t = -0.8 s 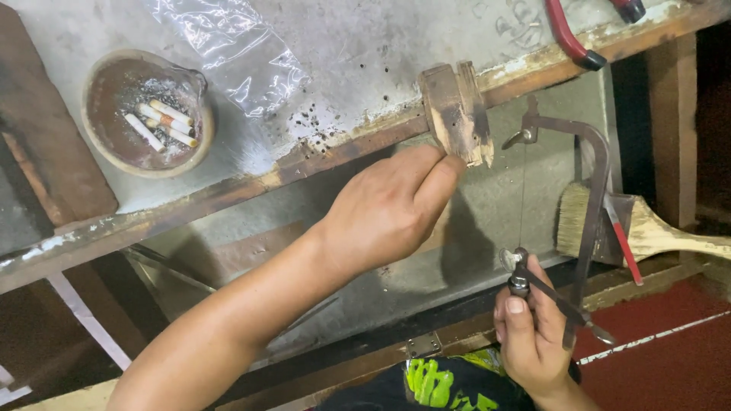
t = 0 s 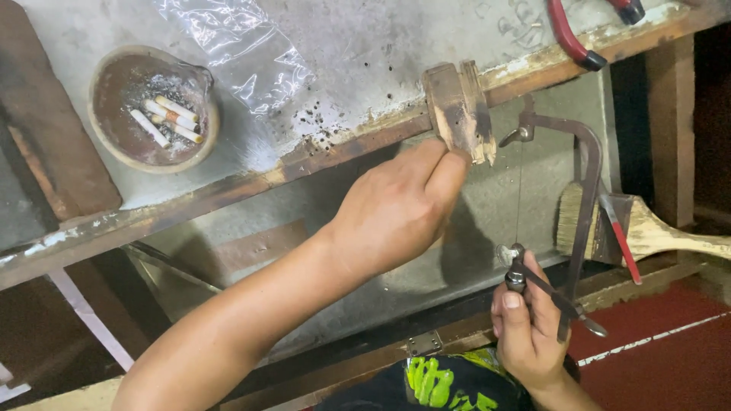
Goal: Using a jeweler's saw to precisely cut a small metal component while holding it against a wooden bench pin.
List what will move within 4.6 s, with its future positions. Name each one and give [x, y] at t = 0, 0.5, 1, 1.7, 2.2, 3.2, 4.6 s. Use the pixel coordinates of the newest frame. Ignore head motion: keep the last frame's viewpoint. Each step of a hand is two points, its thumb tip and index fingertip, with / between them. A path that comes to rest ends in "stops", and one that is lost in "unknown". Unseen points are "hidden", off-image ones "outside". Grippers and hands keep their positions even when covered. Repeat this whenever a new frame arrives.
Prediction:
jeweler's saw: [554, 226] [558, 225] [559, 225] [559, 223] [563, 224] stops
left hand: [430, 189]/[440, 185] [456, 175]/[480, 156] [443, 161]/[465, 169] [457, 163]/[463, 174] [460, 170]/[476, 162] [440, 183]/[439, 169] [451, 164]/[469, 165]

